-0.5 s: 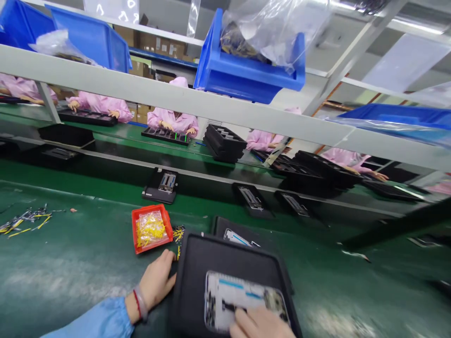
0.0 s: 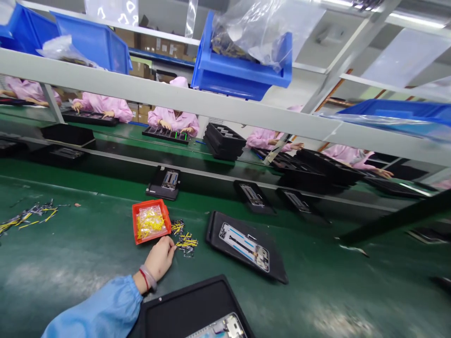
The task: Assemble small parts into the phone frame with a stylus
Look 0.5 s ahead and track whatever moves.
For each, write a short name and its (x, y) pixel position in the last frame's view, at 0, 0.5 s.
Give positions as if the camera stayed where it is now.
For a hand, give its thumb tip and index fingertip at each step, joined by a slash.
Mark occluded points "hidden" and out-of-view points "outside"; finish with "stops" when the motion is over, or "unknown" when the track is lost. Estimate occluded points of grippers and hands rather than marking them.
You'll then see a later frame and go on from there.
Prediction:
black tray with phone frame: (197, 287) (166, 294)
left hand: (171, 248)/(173, 252) (172, 236)/(164, 239)

